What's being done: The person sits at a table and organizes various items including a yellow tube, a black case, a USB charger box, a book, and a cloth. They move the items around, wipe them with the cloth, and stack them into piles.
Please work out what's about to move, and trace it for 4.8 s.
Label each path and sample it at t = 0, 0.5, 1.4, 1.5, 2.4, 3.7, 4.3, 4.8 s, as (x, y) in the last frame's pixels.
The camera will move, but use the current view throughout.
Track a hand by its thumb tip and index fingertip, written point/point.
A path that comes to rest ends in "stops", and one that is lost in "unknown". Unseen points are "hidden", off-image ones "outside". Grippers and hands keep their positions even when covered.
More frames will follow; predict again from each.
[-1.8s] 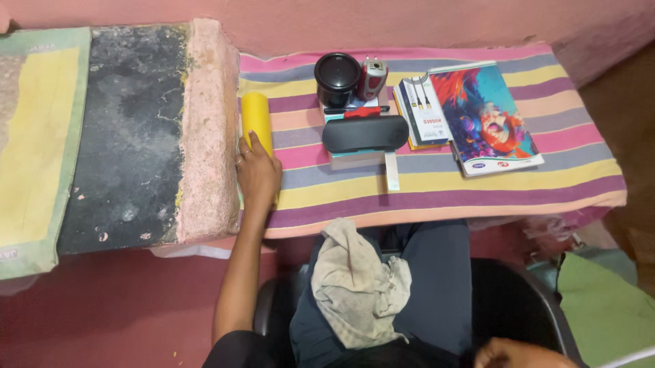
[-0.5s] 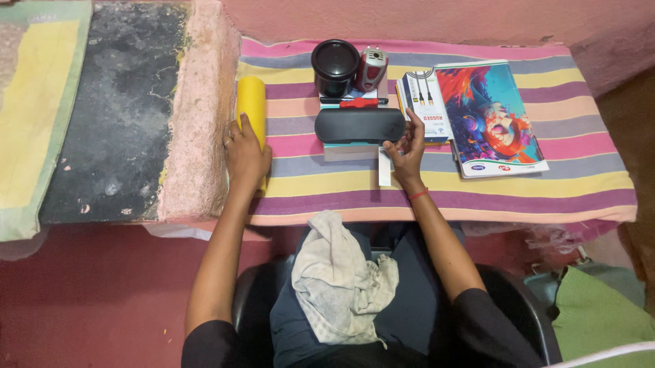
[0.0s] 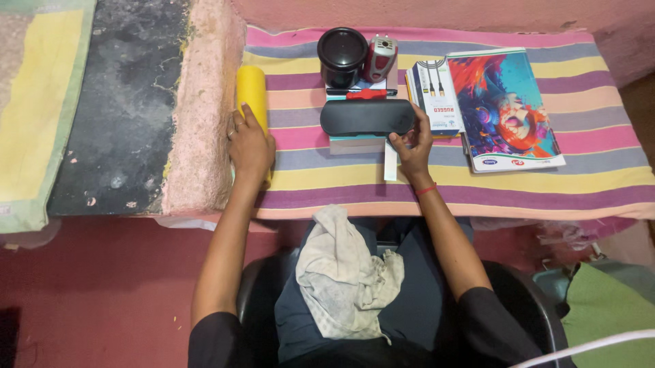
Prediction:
round black jar: (342, 55) (342, 55) (342, 55) (342, 55) (311, 42) (279, 79) stops
red and silver rechargeable torch: (381, 57) (381, 57) (381, 57) (381, 57) (381, 57) (368, 57) (300, 71) (268, 114)
left hand: (268, 135)/(240, 104) (351, 150)/(331, 100) (307, 137)/(287, 117) (303, 138)/(285, 117) (306, 138)/(281, 118) (303, 141)/(282, 121) (303, 146)/(299, 149) (319, 158)/(314, 162)
right hand: (390, 132)/(410, 103) (390, 142)/(413, 102) (415, 125)/(421, 111) (429, 115)/(434, 106) (322, 65)/(319, 52) (368, 78)/(366, 38) (294, 99)/(302, 48) (269, 123)/(265, 95)

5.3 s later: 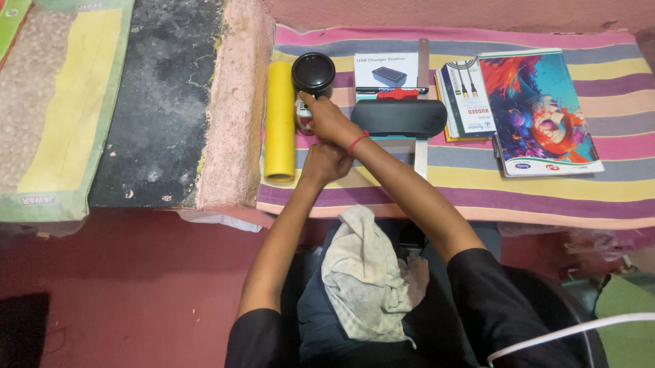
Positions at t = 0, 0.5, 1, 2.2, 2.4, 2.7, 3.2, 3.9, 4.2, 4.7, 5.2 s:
long steel ruler: (423, 98) (423, 98) (422, 99) (345, 124) (356, 136) (351, 132) (352, 129) (361, 134) (364, 135) (370, 134) (400, 169)
left hand: (350, 156)/(346, 157) (349, 155)/(343, 156) (348, 149)/(340, 157) (326, 171)/(334, 190) (335, 178)/(341, 186) (347, 188)/(333, 156) (346, 185)/(337, 158) (345, 185)/(337, 158) (345, 185)/(338, 158) (343, 186)/(337, 162) (337, 178)/(340, 165)
right hand: (309, 128)/(302, 90) (348, 133)/(355, 101) (416, 154)/(429, 140) (346, 196)/(341, 187) (349, 188)/(343, 175) (344, 192)/(351, 159) (347, 188)/(359, 160) (350, 193)/(360, 166) (350, 192)/(357, 170) (348, 195)/(348, 178) (367, 200)/(364, 192)

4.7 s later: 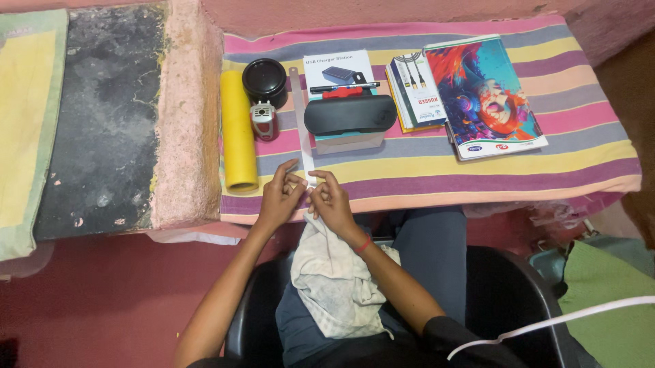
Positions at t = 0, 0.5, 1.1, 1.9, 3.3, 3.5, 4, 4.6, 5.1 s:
black marker pen: (345, 87) (345, 87) (345, 87) (356, 68) (354, 44) (345, 11) (301, 78) (291, 165) (301, 169)
small red tool: (342, 93) (342, 93) (342, 93) (352, 72) (347, 48) (339, 18) (289, 83) (280, 168) (291, 172)
flat black metal strip: hidden hidden (367, 80) (367, 80) (361, 67) (366, 43) (353, 112) (316, 187) (310, 168)
left hand: (305, 184)/(297, 160) (298, 177)/(300, 163) (347, 99)/(338, 105) (361, 88)/(353, 86) (360, 59)/(348, 50) (355, 24)/(337, 23) (317, 95)/(284, 98) (298, 167)/(281, 172) (305, 169)/(294, 175)
right hand: (311, 192)/(309, 175) (331, 194)/(327, 187) (391, 159)/(389, 157) (391, 161)/(389, 158) (392, 161)/(390, 157) (391, 161)/(389, 157) (387, 165)/(387, 152) (326, 203)/(325, 185) (314, 197)/(316, 169)

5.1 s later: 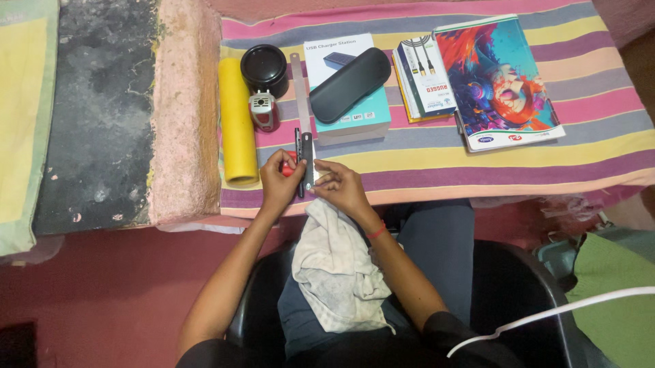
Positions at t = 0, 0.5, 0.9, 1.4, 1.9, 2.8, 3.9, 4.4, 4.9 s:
black marker pen: (300, 162) (299, 163) (298, 161) (298, 163) (296, 161) (302, 147) (290, 132) stops
flat black metal strip: (308, 162) (309, 155) (308, 151) (309, 147) (305, 142) stops
left hand: (303, 161)/(291, 167) (302, 162)/(292, 168) (301, 161)/(291, 167) (302, 162)/(291, 167) (300, 160)/(290, 166) (295, 165)/(287, 165) (291, 165)/(270, 146) (276, 170)/(258, 165) (255, 181)/(249, 169)
right hand: (313, 191)/(315, 162) (314, 182)/(316, 164) (311, 182)/(313, 164) (310, 179)/(313, 158) (300, 199)/(304, 172) (307, 172)/(311, 169) (294, 175)/(283, 157) (290, 183)/(274, 165) (276, 191)/(274, 161)

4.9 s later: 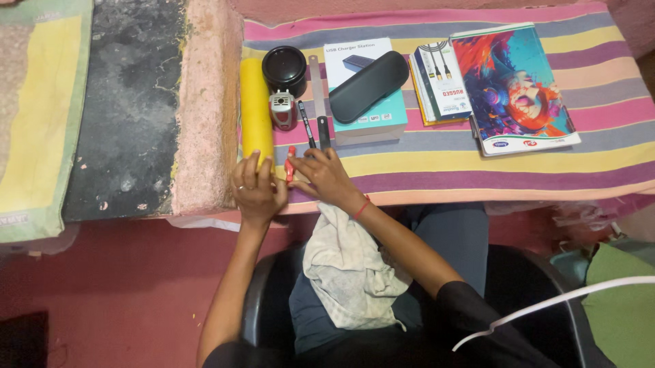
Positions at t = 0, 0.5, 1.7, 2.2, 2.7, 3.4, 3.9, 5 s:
black marker pen: (308, 129) (308, 129) (308, 129) (308, 129) (305, 128) (306, 149) (302, 162) (461, 149)
small red tool: (291, 165) (277, 151) (276, 143) stops
left hand: (269, 175)/(265, 163) (284, 187)/(280, 191) (282, 186)/(278, 189) (280, 185)/(276, 188) (278, 186)/(274, 190) (279, 186)/(275, 189) (277, 186)/(274, 189) (324, 202)/(329, 174)
right hand: (289, 185)/(288, 156) (281, 167)/(279, 137) (279, 164)/(278, 144) (302, 171)/(300, 161) (310, 175)/(308, 154) (304, 183)/(305, 167) (312, 182)/(313, 172) (450, 161)/(443, 160)

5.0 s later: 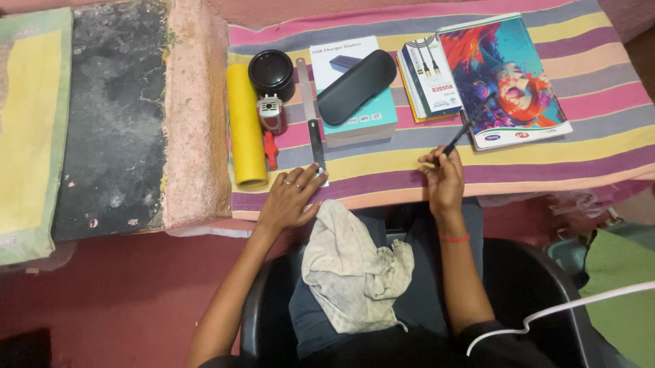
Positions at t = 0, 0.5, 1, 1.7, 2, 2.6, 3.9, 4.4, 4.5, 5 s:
black glasses case: (356, 87) (356, 87) (356, 87) (356, 87) (356, 87) (358, 78) (295, 154) (297, 157) (301, 161) (301, 161)
black marker pen: (453, 142) (445, 75) (457, 84) (414, 106) (443, 105) (451, 98) (439, 105) (456, 102) (458, 101) (460, 111)
white and blue cable box: (431, 76) (435, 71) (444, 71) (413, 101) (412, 99) (410, 99) (404, 107) stops
left hand: (319, 202)/(322, 174) (322, 201)/(319, 172) (321, 201)/(317, 172) (321, 194)/(316, 172) (319, 194)/(315, 174) (356, 107)/(335, 64) (314, 175)/(278, 159) (323, 181)/(277, 157) (322, 180)/(283, 153) (379, 138)/(373, 134)
right hand: (443, 155)/(436, 154) (420, 100)/(456, 85) (425, 105)/(458, 99) (402, 134)/(428, 116) (429, 121)/(441, 121) (426, 122)/(443, 119) (418, 127)/(436, 126) (423, 126)/(443, 124) (425, 126)/(445, 127) (438, 125)/(448, 128)

